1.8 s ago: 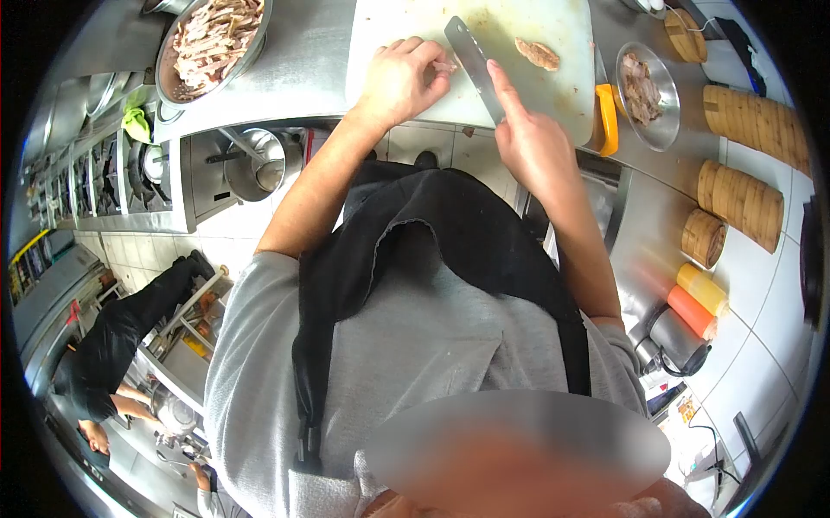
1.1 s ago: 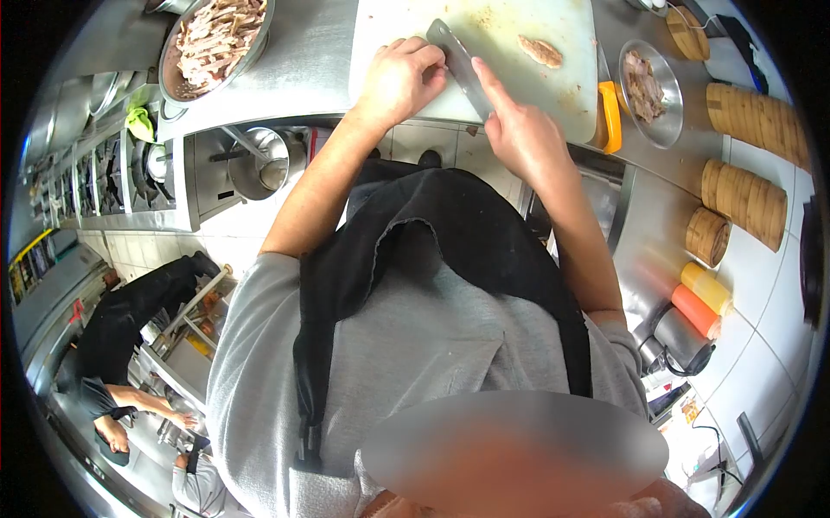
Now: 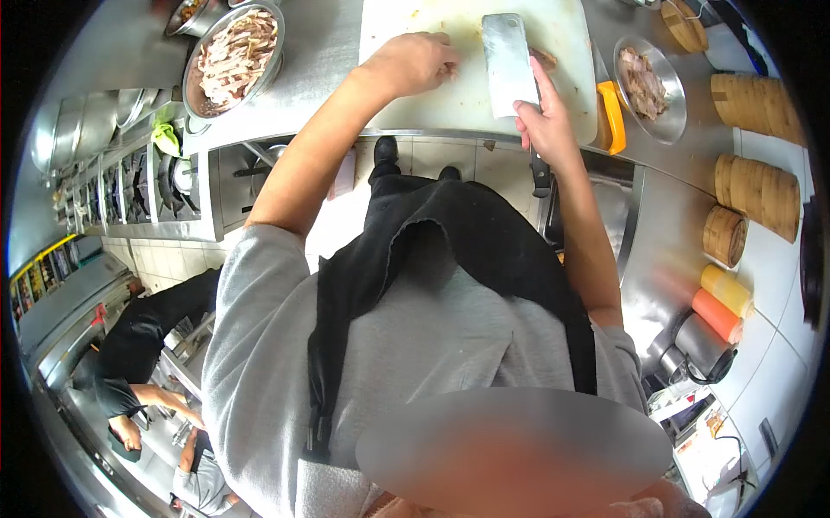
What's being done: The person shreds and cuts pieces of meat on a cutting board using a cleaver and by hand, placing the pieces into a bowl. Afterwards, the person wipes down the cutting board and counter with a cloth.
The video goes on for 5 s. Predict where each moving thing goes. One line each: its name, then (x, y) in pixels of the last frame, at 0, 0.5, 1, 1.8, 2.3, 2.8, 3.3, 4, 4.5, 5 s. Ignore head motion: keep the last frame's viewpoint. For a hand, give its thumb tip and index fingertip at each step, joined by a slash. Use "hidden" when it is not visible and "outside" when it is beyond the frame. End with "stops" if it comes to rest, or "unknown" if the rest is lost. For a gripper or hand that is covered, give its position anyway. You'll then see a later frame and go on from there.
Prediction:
steel cleaver with black handle: (511, 78) (502, 79) (511, 88) (569, 154) (488, 98) (475, 81) (460, 85) (440, 68) (435, 65) (457, 69)
small pale piece of meat: (447, 69) (367, 44) (255, 33) hidden hidden hidden hidden hidden hidden hidden
browned oval piece of meat: (545, 58) (545, 58) (545, 58) (453, 17) (418, 61) (426, 71) stops
left hand: (436, 72)/(451, 65) (369, 45)/(370, 30) (280, 25)/(270, 17) (464, 23)/(454, 17) (406, 68)/(415, 47) (418, 74)/(419, 58) (419, 76)/(420, 59) (417, 75)/(416, 56) stops
right hand: (518, 104)/(532, 62) (512, 105)/(522, 60) (521, 124)/(529, 77) (568, 189)/(586, 148) (505, 130)/(505, 86) (506, 126)/(492, 64) (498, 133)/(473, 75) (484, 119)/(454, 62) (489, 111)/(452, 59) (491, 110)/(469, 52)

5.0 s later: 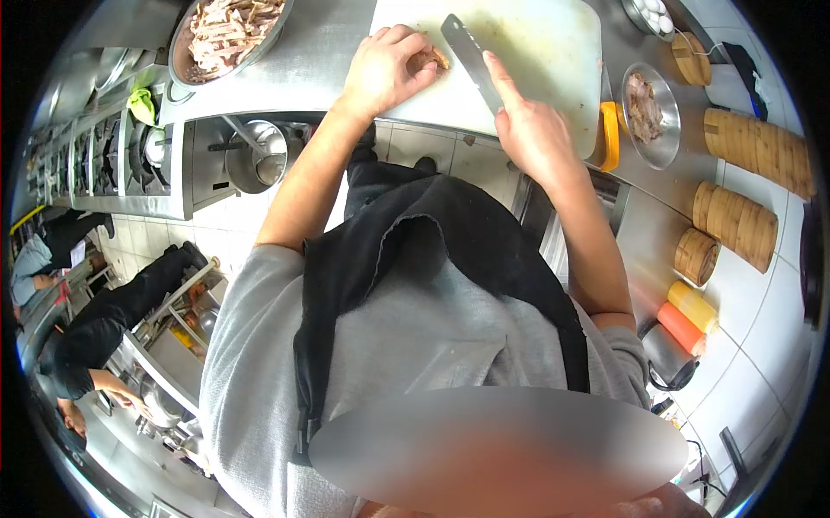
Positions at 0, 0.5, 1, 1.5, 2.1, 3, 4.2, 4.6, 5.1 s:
steel cleaver with black handle: (477, 69) (462, 69) (459, 73) (475, 65) (445, 69) (448, 75) (460, 55) (452, 76) (452, 75)
browned oval piece of meat: (432, 58) (427, 60) (427, 61) (424, 63) (423, 64) (422, 63) (415, 61) (423, 61) (426, 59)
right hand: (503, 116)/(493, 55) (494, 110)/(475, 53) (494, 122)/(471, 60) (499, 110)/(493, 50) (480, 115)/(462, 58) (478, 124)/(464, 65) (486, 96)/(478, 37) (481, 122)/(469, 61) (483, 125)/(471, 64)

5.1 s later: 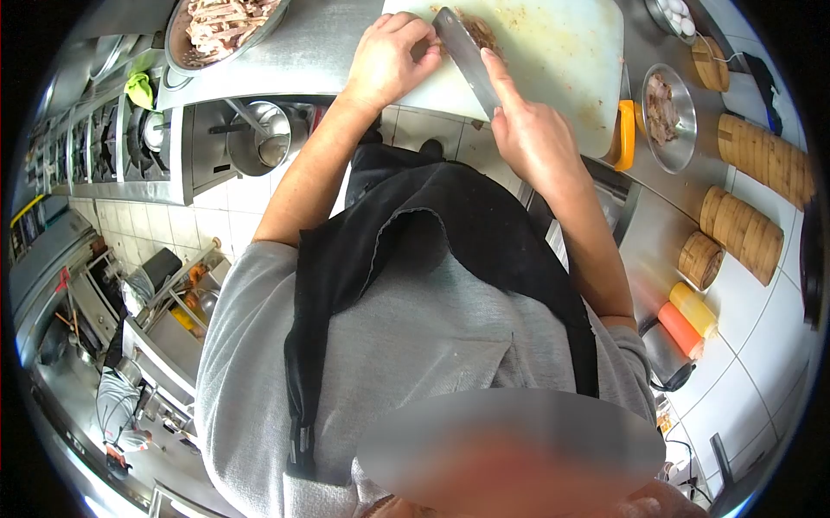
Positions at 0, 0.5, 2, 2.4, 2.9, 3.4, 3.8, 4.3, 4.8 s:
steel cleaver with black handle: (471, 65) (466, 63) (461, 60) (454, 53) (528, 48) (554, 61) stops
browned oval piece of meat: (444, 45) (468, 32) (470, 32) (469, 30) (467, 29) (479, 36) (472, 43) outside outside
left hand: (434, 47)/(431, 36) (435, 48)/(430, 36) (431, 47)/(427, 37) (431, 46)/(427, 38) (430, 45)/(440, 29) (457, 40)/(490, 27) (457, 41)/(460, 28) outside outside
right hand: (501, 119)/(492, 55) (493, 115)/(482, 52) (490, 106)/(479, 43) (486, 102)/(473, 40) (533, 82)/(552, 36) (555, 82)/(578, 53) (553, 81)/(575, 49) stops

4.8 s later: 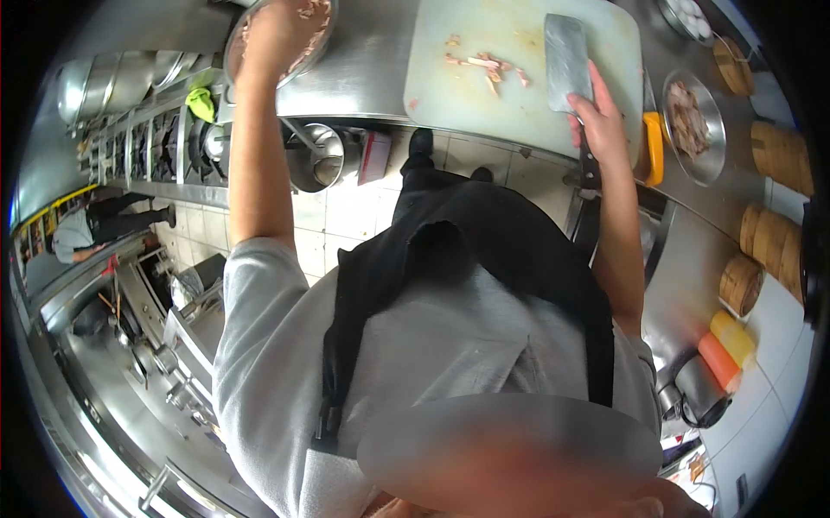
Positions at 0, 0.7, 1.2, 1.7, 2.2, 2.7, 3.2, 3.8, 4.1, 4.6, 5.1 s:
steel cleaver with black handle: (569, 75) (568, 72) (565, 70) (565, 71) (566, 72) (567, 76) (568, 76) (565, 72) (568, 73) (598, 181) (596, 270)
left hand: (325, 14)/(321, 1) (468, 66)/(470, 58) (267, 29)/(264, 17) (376, 68)/(378, 52) (298, 25)/(292, 13) (457, 64)/(449, 58) (517, 83)/(518, 75) (418, 42)/(425, 30) (273, 38)/(263, 26) outside (708, 130)/(702, 105)
right hand: (571, 96)/(586, 65) (569, 95)/(586, 64) (570, 95)/(584, 63) (569, 94)/(582, 63) (570, 96)/(584, 65) (568, 97)/(583, 65) (571, 96)/(583, 66) (569, 95)/(585, 64) (569, 96)/(583, 64) (602, 202)/(595, 209) (588, 283)/(579, 285)

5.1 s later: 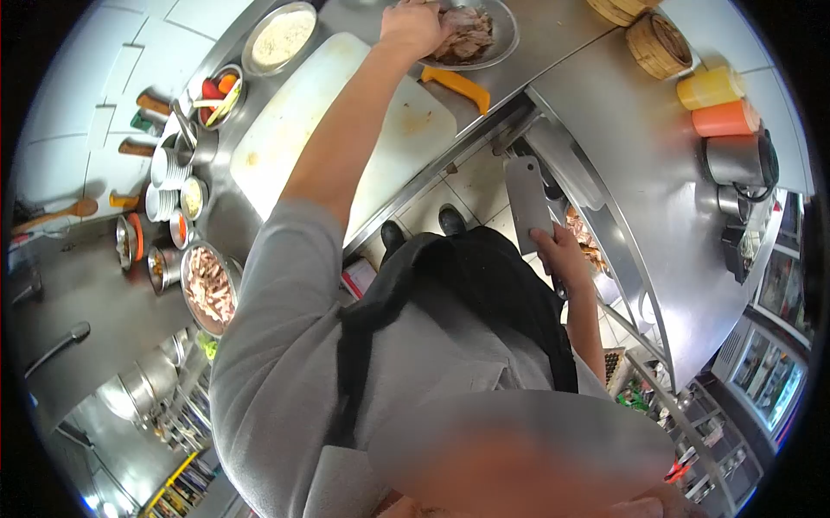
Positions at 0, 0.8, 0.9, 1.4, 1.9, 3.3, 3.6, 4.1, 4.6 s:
steel cleaver with black handle: (530, 214) (539, 176) (521, 164) (397, 162) (363, 161) (355, 144) (366, 135) (342, 157) (335, 163)
large pinkish chunk of meat: (447, 28) (405, 29) (360, 74) (327, 171) (331, 164) (336, 163) stops
left hand: (452, 18)/(431, 11) (386, 25)/(385, 25) (348, 69)/(349, 69) (316, 173)/(312, 162) (331, 172)/(318, 160) (333, 171)/(325, 155) stops
right hand: (533, 231)/(533, 237) (539, 206)/(541, 211) (525, 197)/(528, 199) (425, 178)/(414, 149) (404, 176)/(360, 137) (402, 157)/(355, 131) (404, 148)/(362, 117) (392, 167)/(341, 143) (396, 176)/(338, 157)

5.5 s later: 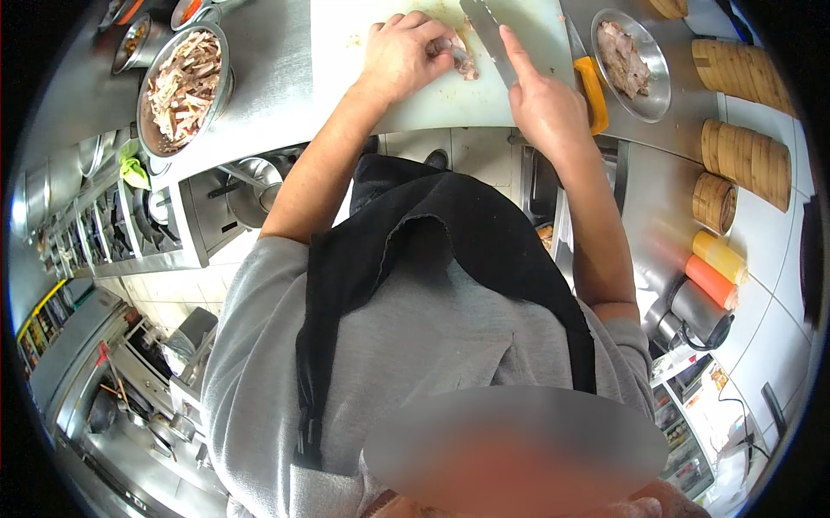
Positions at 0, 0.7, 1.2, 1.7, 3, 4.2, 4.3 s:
steel cleaver with black handle: (492, 43) (487, 64) (514, 59) (523, 76) (473, 66) (470, 60) (461, 59)
large pinkish chunk of meat: (455, 54) (462, 59) (449, 52) (429, 50) (422, 53) (415, 57) (415, 55)
left hand: (445, 55)/(450, 36) (447, 53)/(445, 43) (437, 57)/(434, 27) (423, 55)/(425, 39) (420, 62)/(420, 39) (406, 63)/(400, 42) (409, 64)/(404, 45)
right hand: (517, 88)/(505, 29) (521, 113)/(501, 53) (542, 101)/(531, 45) (547, 117)/(545, 59) (502, 104)/(487, 46) (504, 101)/(487, 44) (500, 101)/(478, 43)

